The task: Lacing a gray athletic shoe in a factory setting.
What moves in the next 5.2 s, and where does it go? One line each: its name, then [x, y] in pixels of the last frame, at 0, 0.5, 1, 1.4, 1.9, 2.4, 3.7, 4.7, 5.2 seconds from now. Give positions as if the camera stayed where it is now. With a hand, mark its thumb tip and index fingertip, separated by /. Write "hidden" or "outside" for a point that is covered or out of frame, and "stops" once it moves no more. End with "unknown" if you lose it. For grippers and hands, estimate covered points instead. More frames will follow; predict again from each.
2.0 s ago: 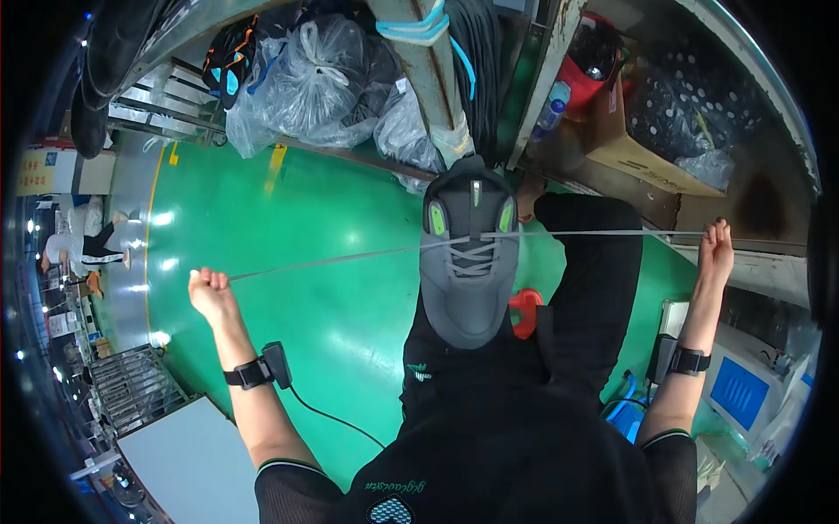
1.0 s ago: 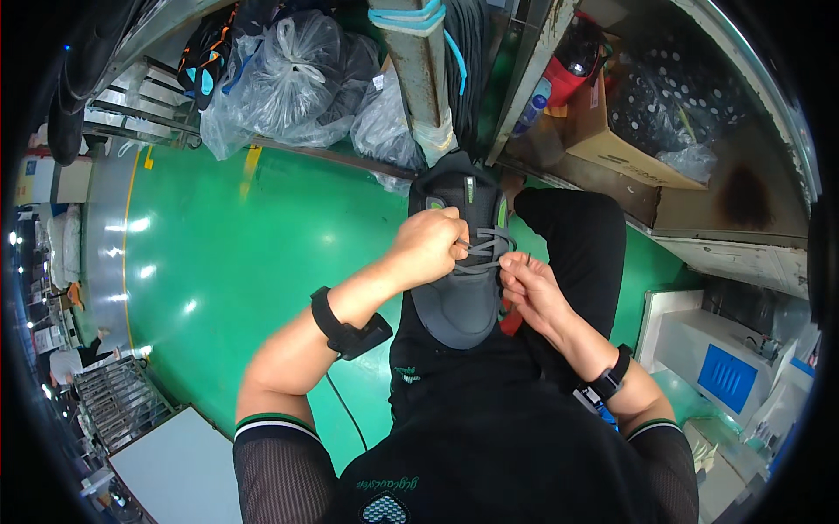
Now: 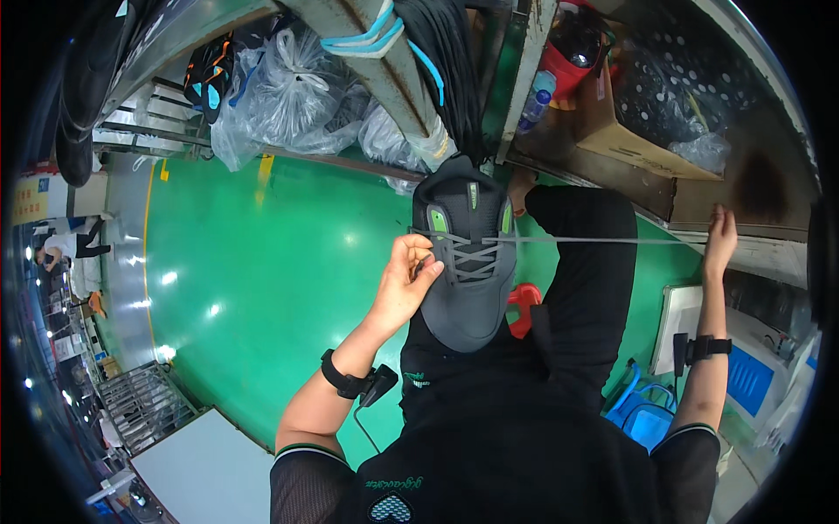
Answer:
left hand: [439, 268]/[430, 256] [447, 275]/[444, 266] [442, 287]/[441, 263] [396, 260]/[399, 250] [413, 249]/[422, 236] [417, 249]/[412, 238] [413, 238]/[411, 238] [426, 237]/[415, 235] [411, 233]/[414, 221]
right hand: [707, 205]/[704, 201] [479, 284]/[496, 272] [498, 270]/[501, 259] [644, 200]/[636, 189] [510, 252]/[504, 242] [494, 263]/[500, 252] [500, 231]/[502, 227] [505, 232]/[489, 214] [502, 235]/[496, 220]

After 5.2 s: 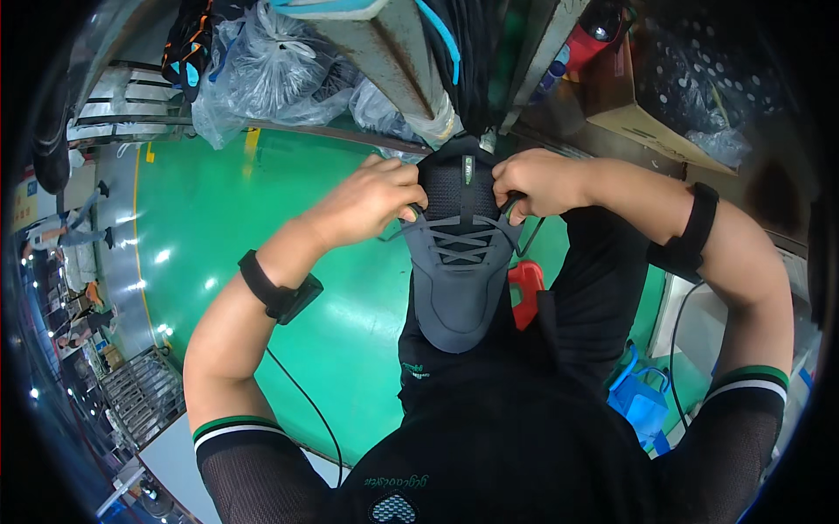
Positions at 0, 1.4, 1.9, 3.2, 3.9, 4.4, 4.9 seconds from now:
left hand: [411, 219]/[414, 206] [417, 226]/[420, 203] [416, 228]/[414, 209] [412, 210]/[407, 206] [426, 200]/[420, 194] [423, 215]/[423, 195] [423, 213]/[422, 199]
right hand: [513, 222]/[506, 205] [449, 221]/[441, 217] [510, 240]/[514, 243] [513, 202]/[519, 199] [506, 210]/[514, 190] [467, 189]/[470, 188] [443, 205]/[440, 197]

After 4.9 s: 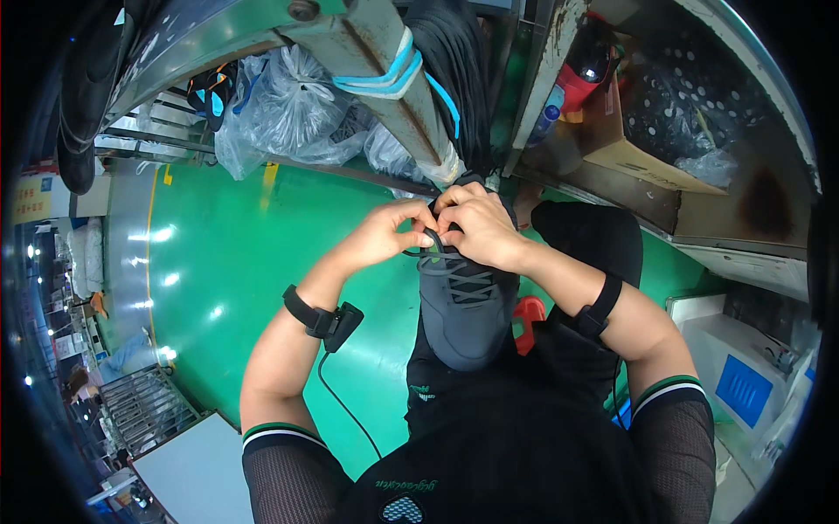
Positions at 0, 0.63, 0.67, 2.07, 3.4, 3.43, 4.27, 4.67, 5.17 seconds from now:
gray athletic shoe upper: [467, 279] [453, 317] [448, 337] hidden [76, 126] stops
gray shoelace: [468, 279] [521, 324] [524, 352] hidden hidden hidden hidden hidden hidden
gray shoelace: hidden hidden hidden hidden hidden hidden [382, 391] [527, 340] [604, 360]
left hand: [433, 244]/[433, 231] [408, 336]/[443, 270] [406, 408]/[442, 309] [131, 53]/[112, 32] [467, 238]/[433, 210] [467, 238]/[434, 210] [131, 343]/[132, 356] [262, 379]/[265, 367] [253, 318]/[245, 296]
right hand: [451, 237]/[449, 230] [552, 228]/[522, 192] [558, 235]/[527, 190] unknown

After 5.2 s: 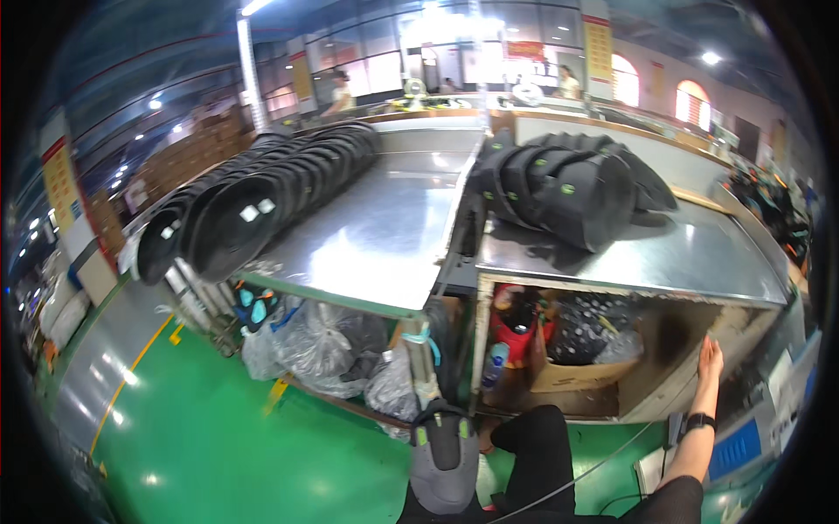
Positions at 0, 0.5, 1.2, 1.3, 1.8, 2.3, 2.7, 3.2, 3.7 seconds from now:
gray shoelace: [557, 491] [490, 516] [484, 515] [481, 512] [479, 513] [486, 507] [482, 508] [478, 508] [465, 509]
left hand: [280, 459]/[277, 444] [353, 474]/[355, 470] [426, 471]/[426, 469] [424, 470]/[423, 469] [427, 470]/[420, 471] [428, 471]/[425, 462] [432, 463]/[428, 460] [434, 452]/[430, 455] [410, 479]/[401, 472]
right hand: [714, 342]/[709, 339] [541, 418]/[540, 415] [475, 467]/[480, 467] [467, 464]/[471, 462] [474, 466]/[471, 463] [469, 461]/[467, 454] [464, 455]/[464, 457] [452, 461]/[451, 460] [438, 462]/[434, 450]

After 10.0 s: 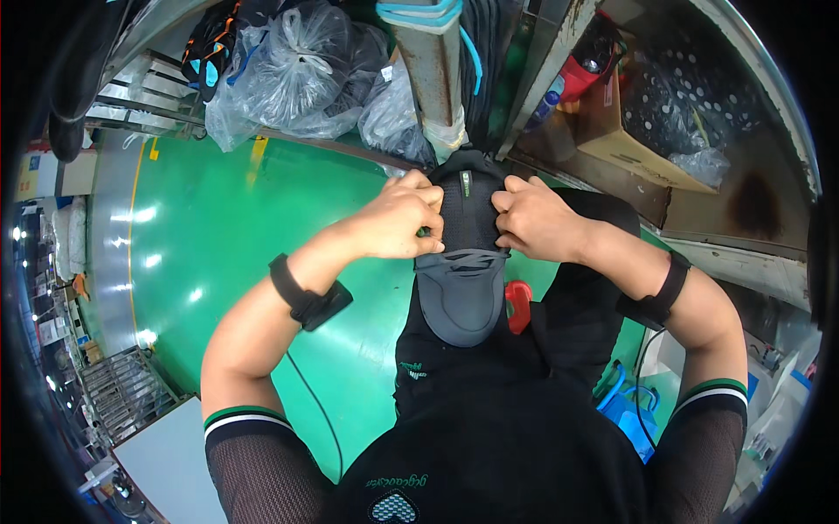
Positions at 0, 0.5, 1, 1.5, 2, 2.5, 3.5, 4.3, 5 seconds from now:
gray athletic shoe upper: [464, 249] [483, 253] [487, 251] [495, 246] [497, 247] [481, 249] [468, 249] stops
gray shoelace: [468, 261] [483, 265] [478, 263] [489, 260] [493, 260] [474, 257] [476, 254] [476, 256] [472, 247]
left hand: [434, 245]/[428, 237] [464, 235]/[458, 227] [457, 228]/[447, 222] [457, 234]/[461, 222] [469, 228]/[467, 221] [472, 200]/[468, 196] [458, 241]/[452, 229] [451, 231]/[445, 228] [330, 245]/[325, 224]
right hand: [502, 247]/[510, 234] [470, 402]/[480, 391] [512, 292]/[512, 299] [534, 266]/[532, 261] [528, 251]/[526, 251] [503, 223]/[506, 221] [495, 230]/[486, 208] [514, 221]/[516, 218] [593, 230]/[590, 226]

